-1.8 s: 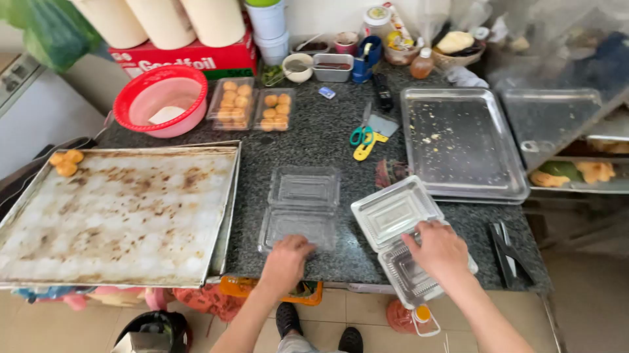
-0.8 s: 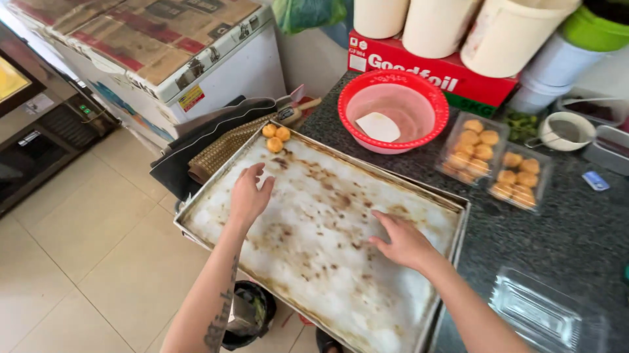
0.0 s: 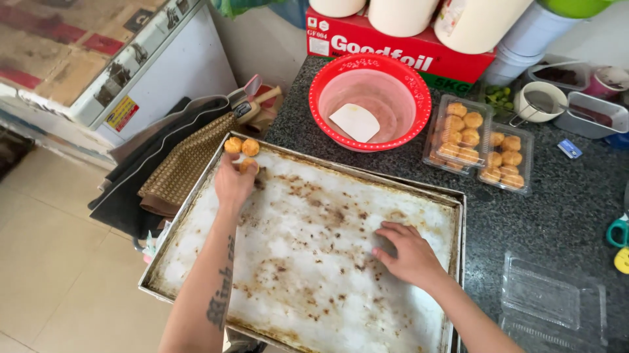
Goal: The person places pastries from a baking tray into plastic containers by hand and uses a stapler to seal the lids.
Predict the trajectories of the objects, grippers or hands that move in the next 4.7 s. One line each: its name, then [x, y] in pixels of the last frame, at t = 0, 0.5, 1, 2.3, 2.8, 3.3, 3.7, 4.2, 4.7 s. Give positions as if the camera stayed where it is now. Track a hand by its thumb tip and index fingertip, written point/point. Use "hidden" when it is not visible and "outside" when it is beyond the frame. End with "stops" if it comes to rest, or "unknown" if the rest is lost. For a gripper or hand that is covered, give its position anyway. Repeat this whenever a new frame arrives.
clear plastic clamshell container: [552, 309] [552, 309] [556, 349] [561, 324] [561, 324] outside [553, 350] [541, 333] [541, 333]
round golden pastry: [249, 166] [462, 263] [519, 312] [513, 303] stops
round golden pastry: [251, 147] [251, 147] [251, 147] [254, 148] [377, 190] [561, 325] [538, 315] stops
left hand: [255, 165]/[238, 158] [479, 274]/[473, 244] [545, 327]/[542, 312] [257, 155]/[253, 140] [393, 199]/[389, 166] [593, 347]/[593, 321] [586, 326]/[586, 306] [311, 201]/[304, 188] [241, 151]/[228, 132]
right hand: [377, 252]/[378, 229] [568, 271]/[575, 263] [597, 324]/[611, 308] [381, 239]/[390, 234] [429, 251]/[427, 236] [611, 332]/[627, 312] [615, 325]/[628, 306] [418, 251]/[414, 228] [370, 234]/[375, 217]

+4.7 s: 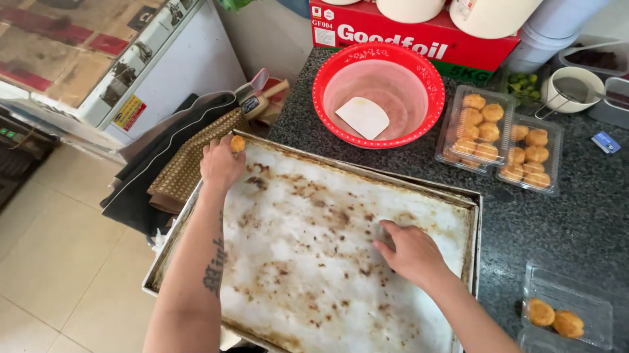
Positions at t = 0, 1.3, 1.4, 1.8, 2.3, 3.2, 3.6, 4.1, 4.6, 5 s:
clear plastic clamshell container: [567, 319] [567, 319] [567, 319] outside outside outside stops
round golden pastry: [568, 324] hidden hidden [556, 339] [564, 338] [590, 324] stops
round golden pastry: [237, 144] [608, 339] [615, 350] [615, 342] stops
left hand: [243, 155]/[230, 136] outside outside outside/[590, 330] outside/[606, 339] outside unknown
right hand: [377, 243]/[382, 224] outside outside outside outside outside outside unknown

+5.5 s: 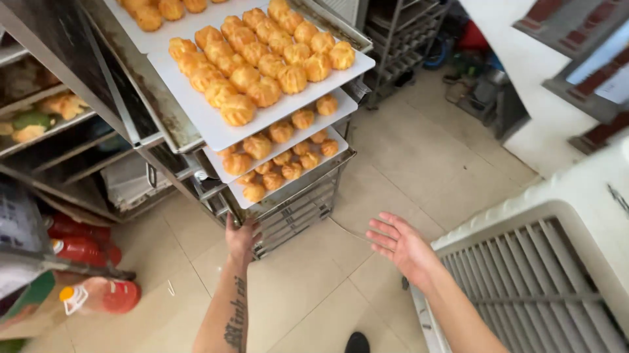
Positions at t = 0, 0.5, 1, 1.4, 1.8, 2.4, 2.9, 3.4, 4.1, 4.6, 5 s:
metal baking tray with rows of pastries: [280, 186] [286, 194] [311, 222] [367, 276] outside outside outside outside outside outside outside
left hand: [251, 219]/[234, 211] [269, 298]/[256, 284] [268, 323]/[282, 337] outside outside outside unknown
right hand: [395, 220]/[380, 216] [374, 170]/[372, 169] [379, 200]/[381, 210] [452, 272]/[448, 270] outside outside outside outside outside outside outside

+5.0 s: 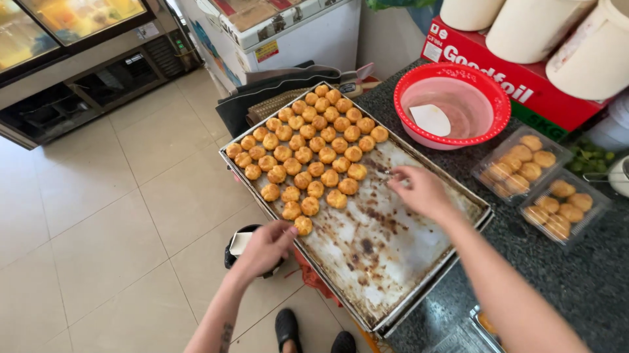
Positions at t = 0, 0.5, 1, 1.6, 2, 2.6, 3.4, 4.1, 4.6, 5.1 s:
round golden pastry: [303, 226] [307, 229] [388, 249] [509, 320] stops
round golden pastry: [336, 199] [336, 199] [336, 199] [336, 199] [336, 199] [337, 208] [545, 342] [538, 342] [533, 341] [533, 341]
round golden pastry: [348, 186] [348, 186] [348, 186] [348, 186] [348, 186] [348, 186] [348, 186] [348, 186] [352, 198] [388, 208]
left hand: [297, 230]/[296, 233] [281, 198]/[281, 196] [347, 200]/[352, 197] [434, 274]/[439, 265] [384, 253]/[386, 246] [298, 202]/[300, 199] [423, 250]/[426, 244] [371, 216]/[375, 212] [292, 192]/[297, 190] [319, 192]/[323, 190]
right hand: [389, 183]/[393, 171] [299, 238]/[289, 212] [364, 237]/[386, 221] [519, 316]/[541, 334] [507, 282]/[512, 287] [329, 210]/[336, 189] [552, 340]/[579, 349] [498, 263]/[505, 259] [339, 194]/[347, 172] [373, 200]/[388, 187]

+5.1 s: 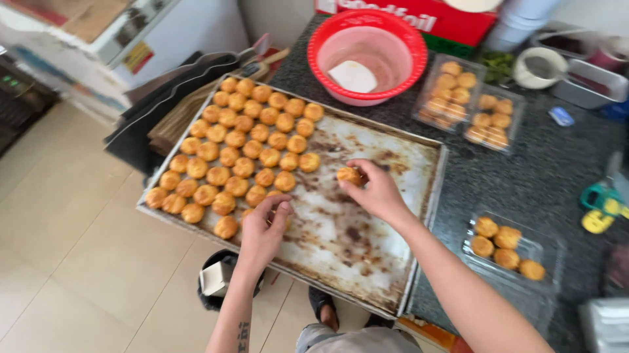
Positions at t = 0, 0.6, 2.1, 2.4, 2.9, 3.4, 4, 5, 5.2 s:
clear plastic clamshell container: [511, 270] [511, 270] [511, 270] [511, 270] [511, 270] [511, 270] [527, 286] [525, 285] [538, 287]
round golden pastry: [348, 176] [543, 249] hidden [533, 253] [533, 253] [533, 253] hidden [555, 261] [559, 262]
round golden pastry: [174, 204] [174, 204] [174, 204] [172, 208] [257, 188] [537, 249] [554, 262] [544, 258] [557, 260]
left hand: [286, 204]/[289, 199] [443, 226]/[441, 217] [182, 224]/[164, 212] [194, 225]/[177, 214] [277, 185]/[265, 172] [562, 265]/[555, 234] [563, 269]/[581, 260] [546, 260]/[552, 252] [561, 263]/[570, 253]
right hand: [342, 185]/[349, 165] [544, 248]/[568, 252] [250, 199]/[250, 184] [260, 196]/[262, 183] [355, 184]/[355, 175] [613, 277]/[617, 275] [579, 296]/[590, 279] [568, 274]/[574, 259] [597, 276]/[610, 260]

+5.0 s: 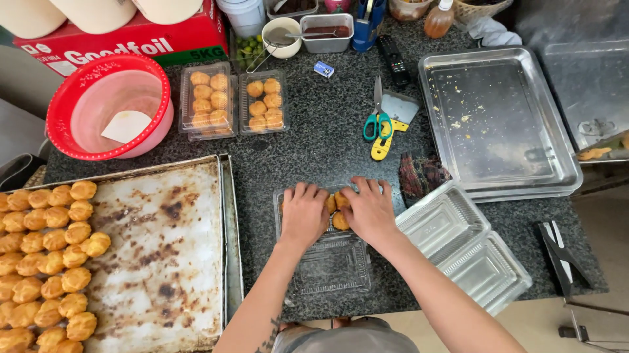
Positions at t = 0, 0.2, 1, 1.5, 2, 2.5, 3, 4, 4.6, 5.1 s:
clear plastic clamshell container: [322, 238] [324, 237] [324, 238] [307, 284] [305, 273] [340, 296] [345, 293] [326, 253] [326, 249] [328, 247]
black plier stapler: [562, 256] [562, 256] [572, 240] [462, 291] [407, 336] [385, 342] [371, 333] [390, 334] [353, 326] [351, 321]
left hand: [323, 208]/[324, 198] [325, 207]/[327, 194] [349, 312]/[345, 293] [276, 338]/[287, 324] [306, 266]/[292, 239] [348, 304]/[352, 272] [353, 303]/[358, 273] [308, 278]/[293, 253] [333, 303]/[336, 309] [334, 304]/[337, 310]
right hand: [348, 209]/[345, 193] [360, 200]/[361, 181] [549, 249]/[579, 247] [493, 267]/[443, 273] [434, 314]/[392, 328] [397, 329]/[387, 352] [380, 327]/[383, 349] [402, 325]/[392, 348] [364, 321]/[364, 349] [361, 318]/[362, 344]

